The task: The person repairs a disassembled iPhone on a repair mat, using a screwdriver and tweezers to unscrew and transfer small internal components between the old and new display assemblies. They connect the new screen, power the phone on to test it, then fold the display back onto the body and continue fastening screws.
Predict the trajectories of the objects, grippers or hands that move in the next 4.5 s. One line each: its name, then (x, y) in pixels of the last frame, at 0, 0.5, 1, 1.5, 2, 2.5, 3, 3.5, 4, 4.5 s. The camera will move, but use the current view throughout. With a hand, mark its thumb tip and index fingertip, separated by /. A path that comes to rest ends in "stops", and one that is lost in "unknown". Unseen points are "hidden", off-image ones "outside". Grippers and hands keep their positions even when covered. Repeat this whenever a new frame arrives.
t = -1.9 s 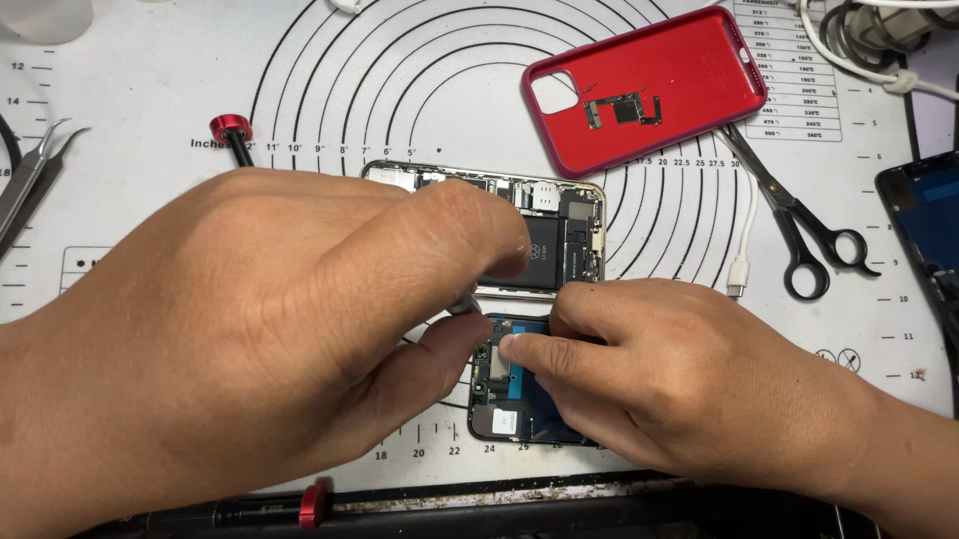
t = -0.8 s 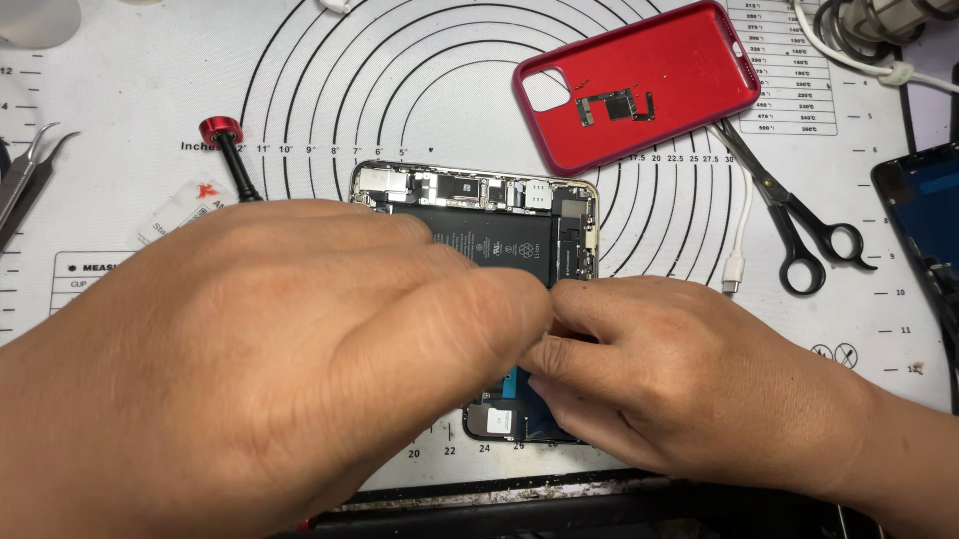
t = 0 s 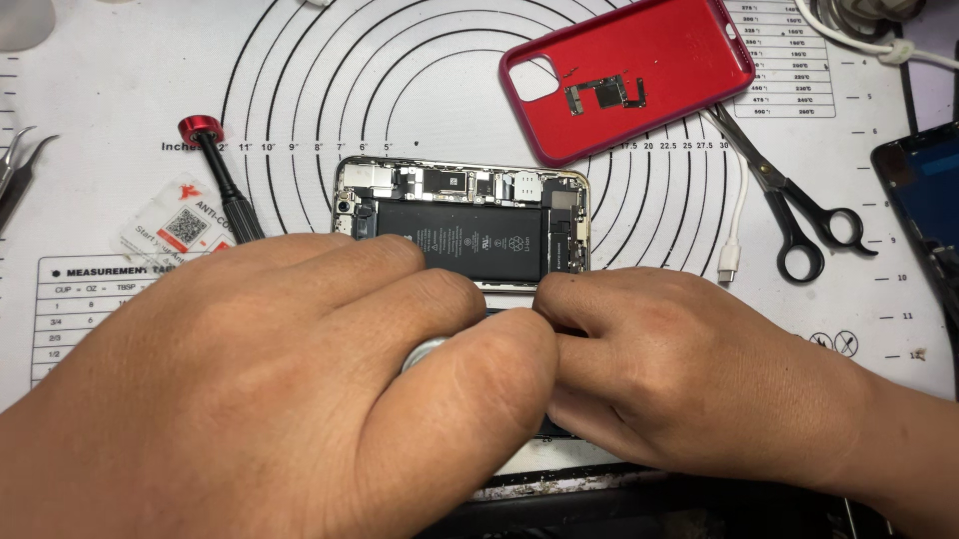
silver precision screwdriver: (424, 353) (427, 371) (441, 364) (418, 332) (424, 327) (470, 333) (143, 161) (102, 258) (69, 261) (69, 261)
iPhone display assembly: (551, 412) (552, 414) (558, 425) (539, 416) (545, 423) (555, 399) (565, 376) (587, 352) (594, 357) (461, 253)
left hand: (487, 410)/(482, 343) (487, 412)/(483, 339) (484, 414)/(474, 349) (484, 413)/(467, 346) (478, 446)/(453, 371) (507, 408)/(478, 404) (217, 206)/(243, 61) (118, 254)/(113, 160) (398, 333)/(419, 275) (373, 264)/(406, 213)
right hand: (522, 401)/(543, 367) (523, 404)/(541, 370) (520, 405)/(548, 370) (526, 392)/(540, 367) (522, 396)/(542, 366) (535, 393)/(555, 362) (605, 365)/(572, 310) (677, 437)/(659, 298) (679, 439)/(634, 310) (635, 366)/(541, 119)

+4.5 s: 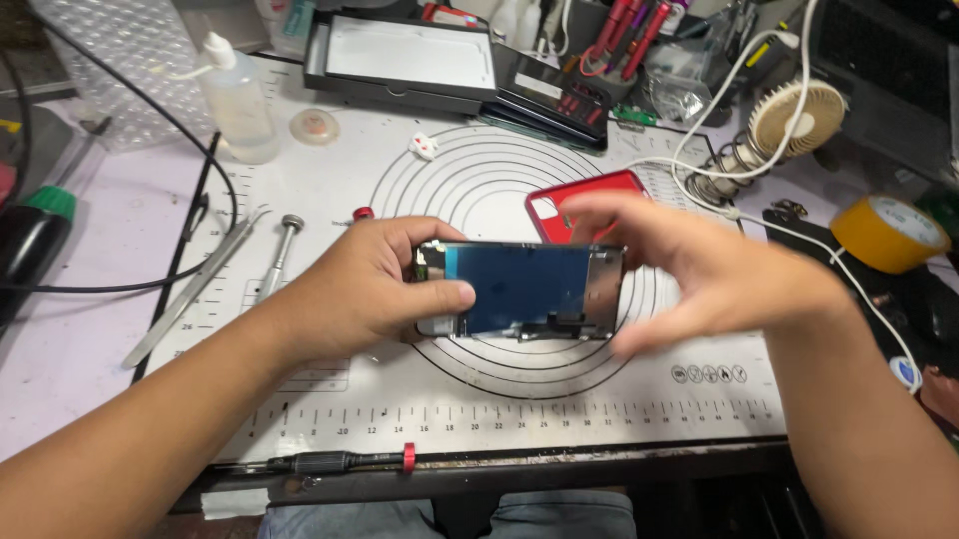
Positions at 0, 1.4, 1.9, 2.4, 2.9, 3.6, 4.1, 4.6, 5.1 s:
iPhone display assembly: (518, 290) (465, 246) (523, 271) (519, 283) (519, 281) (524, 280) (522, 289) stops
left hand: (467, 294)/(480, 271) (416, 258)/(424, 233) (527, 243)/(534, 188) (475, 359)/(504, 315) (476, 368)/(500, 329) (464, 380)/(490, 331) (488, 388)/(499, 340) (468, 385)/(489, 333) (477, 397)/(490, 348)
right hand: (622, 351)/(565, 222) (605, 309)/(589, 236) (564, 287)/(546, 269) (559, 298)/(548, 287) (560, 297)/(546, 281) (566, 298)/(554, 283) (568, 308)/(553, 287) (568, 310)/(555, 291) (565, 313)/(556, 295)

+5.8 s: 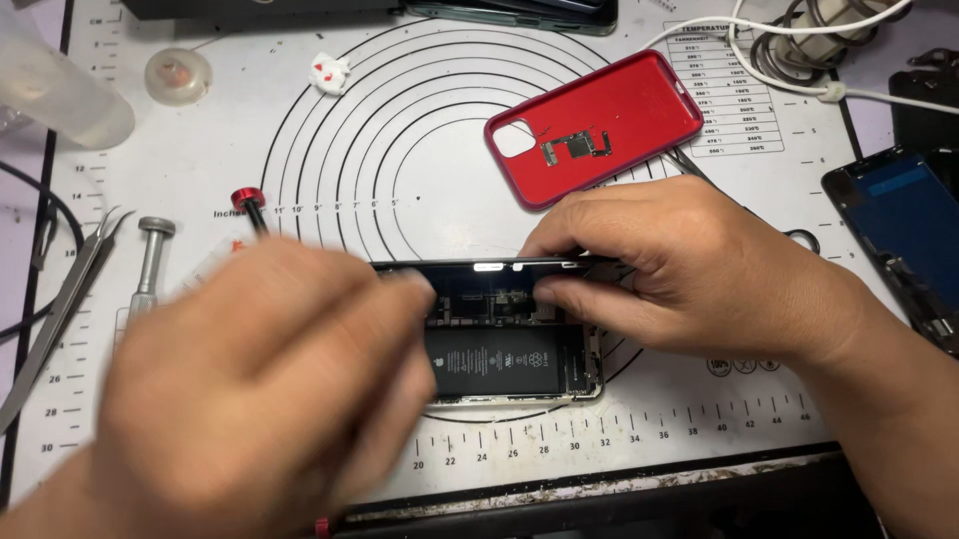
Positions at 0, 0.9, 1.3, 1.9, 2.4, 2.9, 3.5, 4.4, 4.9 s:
iPhone display assembly: (487, 284) (511, 280) (518, 268) (510, 254) (505, 254) stops
left hand: (433, 331)/(422, 265) (443, 306)/(460, 294) (453, 296)/(477, 290) (463, 283)/(473, 279) (464, 286)/(457, 296) (464, 285)/(439, 307) (466, 288)/(441, 306) (458, 289)/(435, 312) (466, 289)/(434, 307)
right hand: (545, 300)/(531, 274) (567, 378)/(543, 313) (561, 377)/(532, 313) (559, 376)/(528, 306) (562, 384)/(534, 310) (555, 376)/(531, 311) (569, 385)/(546, 312) (565, 393)/(534, 307) (545, 397)/(525, 313)

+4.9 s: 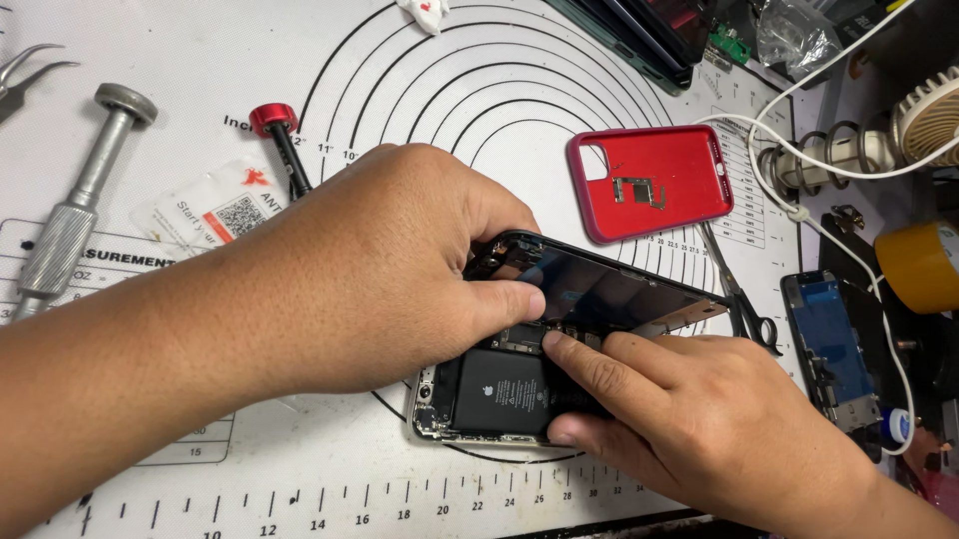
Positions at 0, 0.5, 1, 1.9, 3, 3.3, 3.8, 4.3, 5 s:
left hand: (544, 313)/(499, 324) (538, 307)/(508, 315) (547, 307)/(518, 304) (545, 309)/(498, 324) (543, 305)/(509, 309) (538, 302)/(505, 310) (544, 302)/(513, 307) (519, 306)/(481, 324) (524, 296)/(499, 300)
right hand: (558, 433)/(552, 342) (550, 427)/(549, 345) (563, 435)/(558, 340) (565, 457)/(557, 349) (549, 445)/(557, 342) (540, 434)/(551, 345) (543, 447)/(554, 331) (548, 475)/(547, 337) (534, 481)/(535, 346)

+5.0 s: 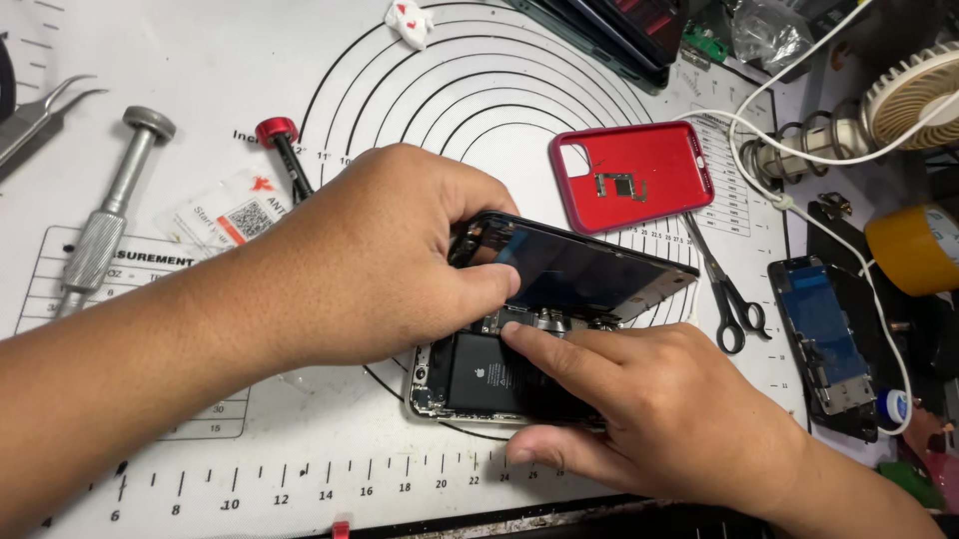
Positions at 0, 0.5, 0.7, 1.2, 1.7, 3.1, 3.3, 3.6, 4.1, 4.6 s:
iPhone display assembly: (571, 269) (547, 262) (541, 260) (546, 263) (560, 284) (507, 372) (511, 373) (508, 371) (508, 373) (504, 366)
left hand: (511, 285)/(488, 290) (480, 284)/(462, 284) (471, 286)/(444, 287) (478, 286)/(451, 285) (483, 309)/(482, 314) (425, 436)/(490, 310) (423, 437)/(486, 310) (417, 439)/(475, 320) (417, 437)/(474, 316) (428, 431)/(497, 303)
right hand: (528, 460)/(526, 333) (565, 456)/(566, 347) (557, 457)/(558, 340) (535, 442)/(553, 353) (653, 349)/(701, 267) (547, 447)/(548, 314) (544, 447)/(545, 311) (546, 446)/(549, 308) (544, 450)/(546, 312) (637, 209)/(647, 190)

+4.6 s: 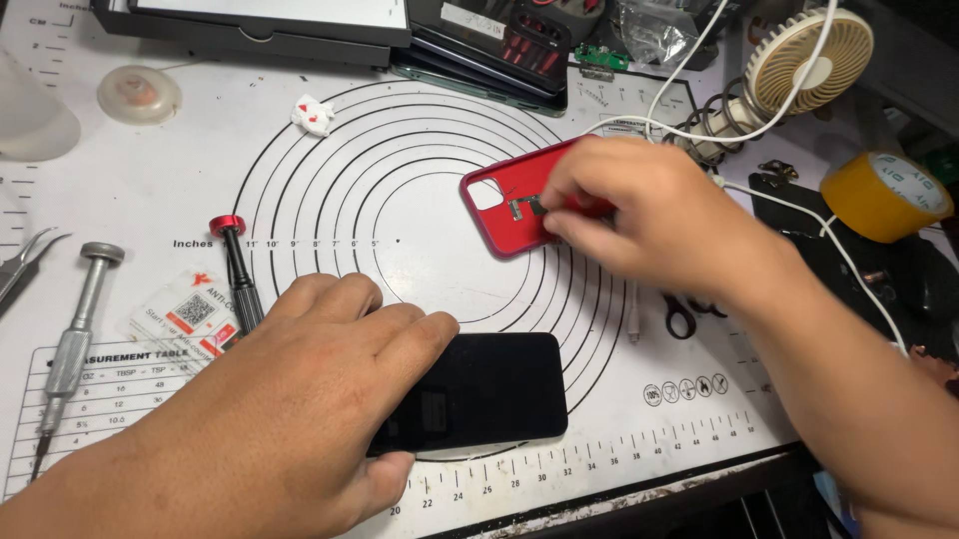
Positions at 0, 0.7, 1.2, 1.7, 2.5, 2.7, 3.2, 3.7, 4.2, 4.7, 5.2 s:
iPhone display assembly: (457, 392) (460, 390) (461, 388) (459, 388) (463, 387) (460, 392) (460, 395) (461, 395) (478, 393) (464, 395) (473, 375)
opened iPhone body with battery: (457, 404) (459, 403) (460, 405) (457, 405) (461, 404) (458, 406) (460, 405) (461, 405) (478, 396) (464, 406) (470, 423)
small metal connector cover plate: (527, 207) (520, 214) hidden hidden hidden (576, 289) (533, 308) (527, 297) (530, 293) (531, 293) (544, 277)
left hand: (394, 464)/(442, 336) (402, 461)/(447, 333) (400, 453)/(450, 333) (400, 453)/(446, 332) (399, 457)/(439, 339) (398, 455)/(450, 331) (396, 467)/(444, 345) (390, 468)/(440, 338) (427, 411)/(464, 349) (397, 473)/(441, 352) (408, 443)/(416, 352)
right hand: (554, 225)/(559, 205) (529, 220)/(526, 204) (523, 210)/(522, 194) (518, 216)/(522, 195) (570, 215)/(564, 177) (583, 307)/(581, 288) (533, 319)/(538, 307) (530, 312)/(533, 298) (528, 312)/(538, 303) (528, 312)/(535, 301) (544, 295)/(545, 270)

